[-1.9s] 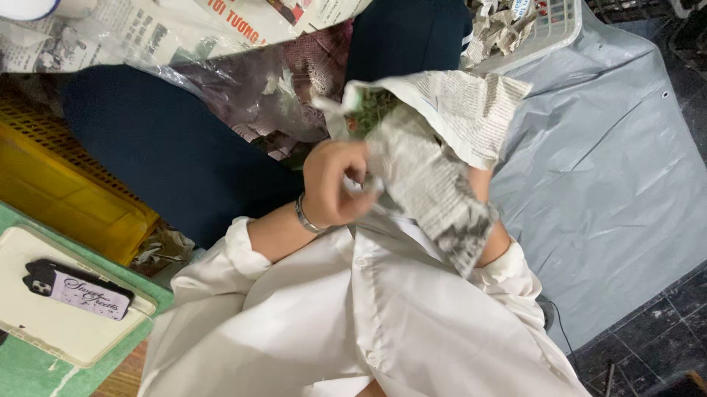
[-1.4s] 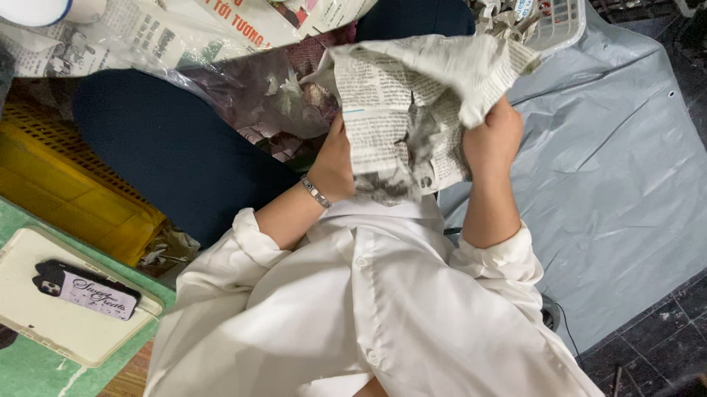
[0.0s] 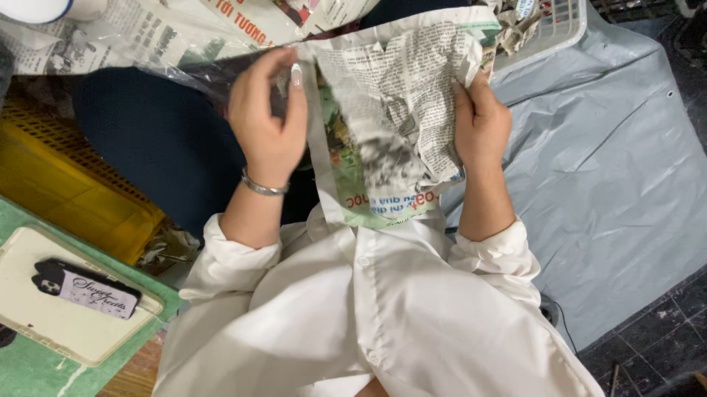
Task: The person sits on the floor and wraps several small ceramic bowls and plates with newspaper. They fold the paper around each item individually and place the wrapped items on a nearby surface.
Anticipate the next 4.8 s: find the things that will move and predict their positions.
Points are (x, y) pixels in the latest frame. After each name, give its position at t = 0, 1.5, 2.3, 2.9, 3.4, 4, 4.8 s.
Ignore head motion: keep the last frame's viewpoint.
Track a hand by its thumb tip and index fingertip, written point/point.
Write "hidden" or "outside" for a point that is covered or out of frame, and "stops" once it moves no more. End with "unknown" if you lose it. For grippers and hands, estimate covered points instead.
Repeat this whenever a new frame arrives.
newspaper with green photo: (392, 119) (396, 127) (407, 125) (401, 128) (405, 129) stops
left hand: (317, 94)/(313, 66) (402, 169)/(407, 141) (361, 134)/(362, 135) (363, 136)/(344, 138) stops
right hand: (457, 88)/(466, 67) (404, 141)/(407, 96) (402, 128)/(410, 90) stops

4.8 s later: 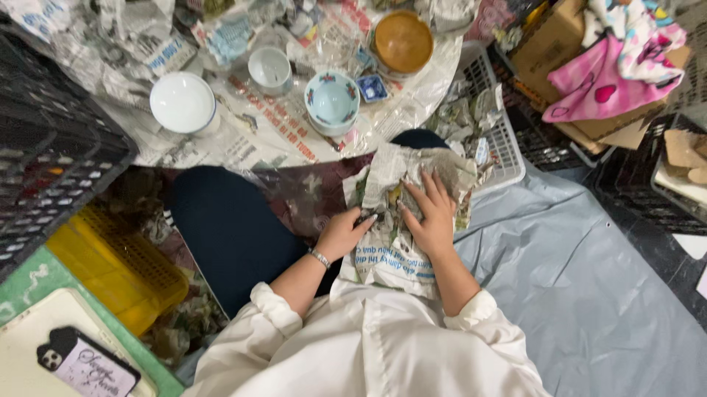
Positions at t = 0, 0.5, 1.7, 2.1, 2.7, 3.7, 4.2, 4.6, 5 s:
left hand: (373, 220)/(357, 224) (373, 219)/(361, 220) (403, 258)/(407, 222) (406, 266)/(401, 215) (423, 257)/(433, 214) (414, 246)/(418, 201) (347, 231)/(381, 225) (350, 240)/(368, 236) (345, 235)/(352, 231)
right hand: (403, 209)/(408, 185) (403, 207)/(407, 183) (405, 218)/(411, 191) (433, 191)/(449, 167) (458, 200)/(458, 198) (434, 248)/(425, 241) (439, 245)/(430, 233) (438, 258)/(433, 242) (449, 229)/(444, 226)

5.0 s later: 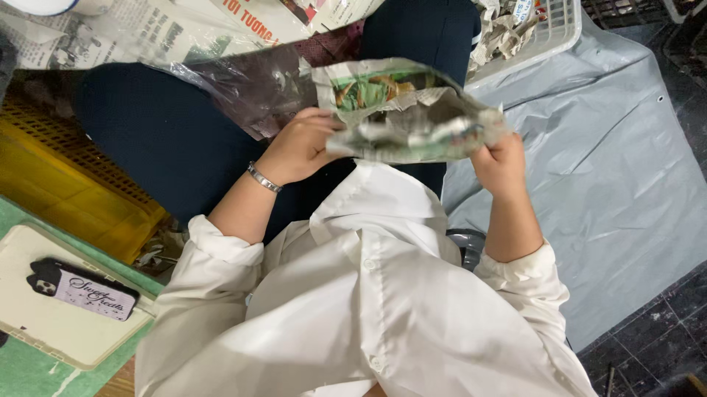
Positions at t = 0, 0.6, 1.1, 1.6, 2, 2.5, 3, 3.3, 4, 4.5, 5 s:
newspaper with green photo: (404, 112) (397, 106) (397, 105) (398, 109) (420, 95) (389, 101) (396, 112) (396, 117) (327, 113) (433, 84) (398, 131)
left hand: (335, 147)/(344, 142) (339, 121)/(340, 100) (330, 118)/(293, 77) (428, 151)/(440, 99) (435, 129)/(431, 75) (403, 156)/(407, 121) (371, 196)/(350, 124) (385, 195)/(395, 143) (364, 175)/(359, 128) (371, 146)/(354, 108) (363, 152)/(395, 136)
right hand: (465, 137)/(460, 131) (459, 103)/(475, 83) (464, 101)/(494, 70) (476, 119)/(514, 92) (441, 140)/(452, 120) (420, 149)/(404, 133) (410, 177)/(401, 145) (414, 160)/(428, 131) (378, 163)/(372, 149) (451, 127)/(440, 122) (428, 142)/(408, 127)

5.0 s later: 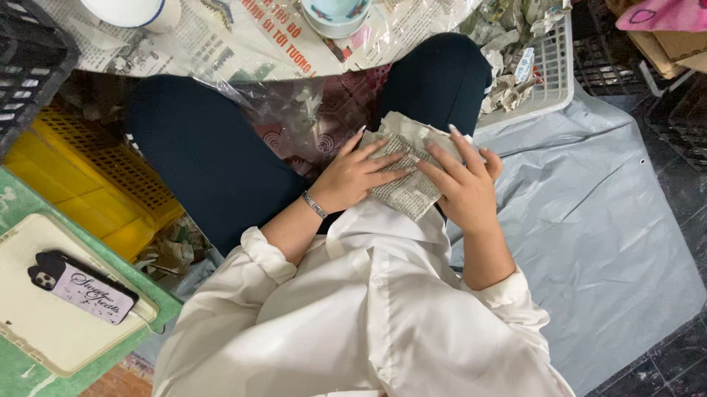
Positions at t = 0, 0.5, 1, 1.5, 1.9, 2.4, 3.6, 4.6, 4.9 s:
newspaper with green photo: (411, 165) (371, 163) hidden hidden hidden hidden hidden hidden hidden
crumpled newspaper with blue headlines: hidden hidden outside outside outside outside (562, 2) (297, 106) (269, 91)
left hand: (376, 182)/(407, 170) (344, 175)/(359, 140) (247, 82)/(271, 78) (312, 112)/(312, 99) (342, 155)/(331, 129) (346, 153)/(335, 126) (322, 94)/(324, 64) (237, 113)/(280, 83) (244, 104)/(275, 76)
right hand: (438, 178)/(422, 163) (409, 175)/(404, 158) (374, 42)/(381, 24) (365, 90)/(364, 76) (351, 106)/(349, 93) (350, 107)/(349, 93) (552, 32)/(586, 5) (392, 95)/(382, 81) (347, 107)/(344, 84)

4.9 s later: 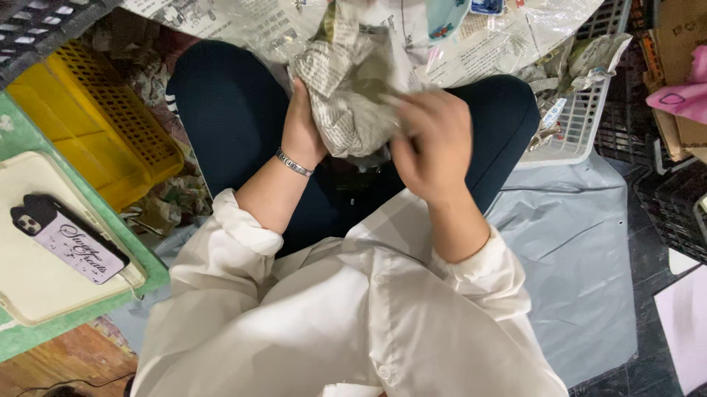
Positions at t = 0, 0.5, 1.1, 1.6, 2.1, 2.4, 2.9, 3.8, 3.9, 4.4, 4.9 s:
cream two-handled cup with blue pattern: (375, 98) (383, 94) (385, 93) (400, 91) (378, 73) (350, 53) outside (331, 7) stops
crumpled newspaper with blue headlines: (353, 90) (352, 75) (323, 55) (311, 50) (243, 47) (146, 75) (203, 101) (443, 177) (480, 204) (577, 242) (490, 188)
left hand: (295, 82)/(331, 61) (314, 71)/(342, 63) (262, 72)/(281, 47) (256, 65)/(278, 43) (183, 77)/(201, 44) (132, 132)/(119, 116) (136, 150)/(158, 110) (385, 117)/(430, 121) (385, 113)/(427, 121) (425, 282)/(476, 215) (436, 205)/(468, 186)
right hand: (414, 121)/(424, 100) (394, 83)/(397, 59) (404, 91)/(404, 68) (431, 91)/(433, 67) (405, 79)/(411, 53) (370, 68)/(380, 54) (343, 8)/(364, 1) (504, 186)/(525, 167) (520, 198)/(537, 183) (592, 267)/(584, 213) (492, 237)/(532, 183)

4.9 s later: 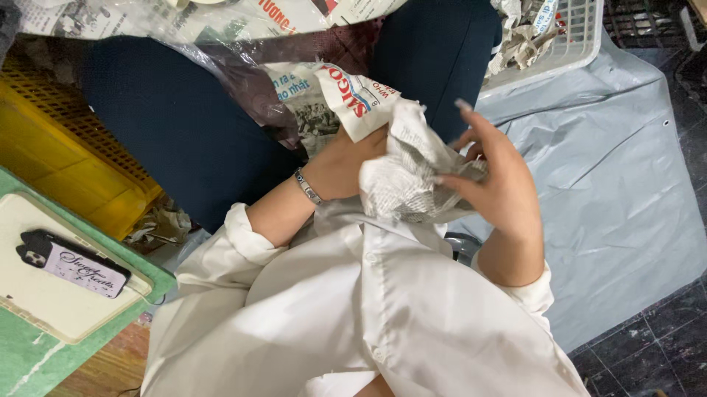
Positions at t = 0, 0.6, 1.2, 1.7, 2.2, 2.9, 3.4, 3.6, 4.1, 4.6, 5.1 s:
crumpled newspaper with blue headlines: (381, 138) (445, 181) (419, 135) (419, 133) (422, 133) (416, 129) (424, 131) (422, 116) (421, 127) (427, 144) (416, 155)
left hand: (380, 166)/(406, 136) (398, 134)/(426, 103) (454, 207)/(475, 160) (360, 179)/(370, 155) (397, 195)/(405, 178) (418, 161)/(427, 104) (419, 162)/(438, 117) (422, 164)/(452, 106) (407, 149)/(425, 122) (366, 135)/(390, 135) (355, 154)/(377, 152)
right hand: (441, 184)/(460, 115) (491, 194)/(491, 175) (452, 115)/(450, 95) (486, 108)/(506, 98) (476, 133)/(511, 148) (440, 195)/(457, 170) (441, 195)/(451, 179) (458, 169)/(462, 152) (451, 157)/(440, 147) (450, 172)/(453, 138) (458, 180)/(454, 167)

